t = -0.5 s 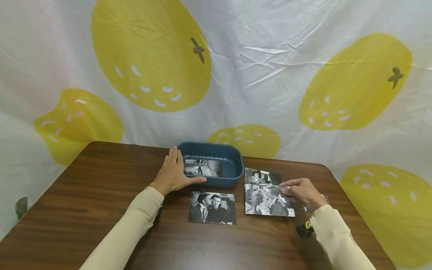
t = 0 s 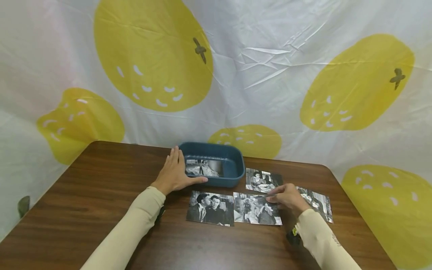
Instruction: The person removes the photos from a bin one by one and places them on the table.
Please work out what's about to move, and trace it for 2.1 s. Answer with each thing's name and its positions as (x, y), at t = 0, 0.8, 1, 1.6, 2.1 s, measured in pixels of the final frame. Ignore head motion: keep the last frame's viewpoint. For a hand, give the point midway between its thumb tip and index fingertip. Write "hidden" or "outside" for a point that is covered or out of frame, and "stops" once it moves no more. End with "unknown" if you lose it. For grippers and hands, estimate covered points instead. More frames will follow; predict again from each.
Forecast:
right hand: (266, 194) (270, 195) (269, 189) (235, 157) unknown

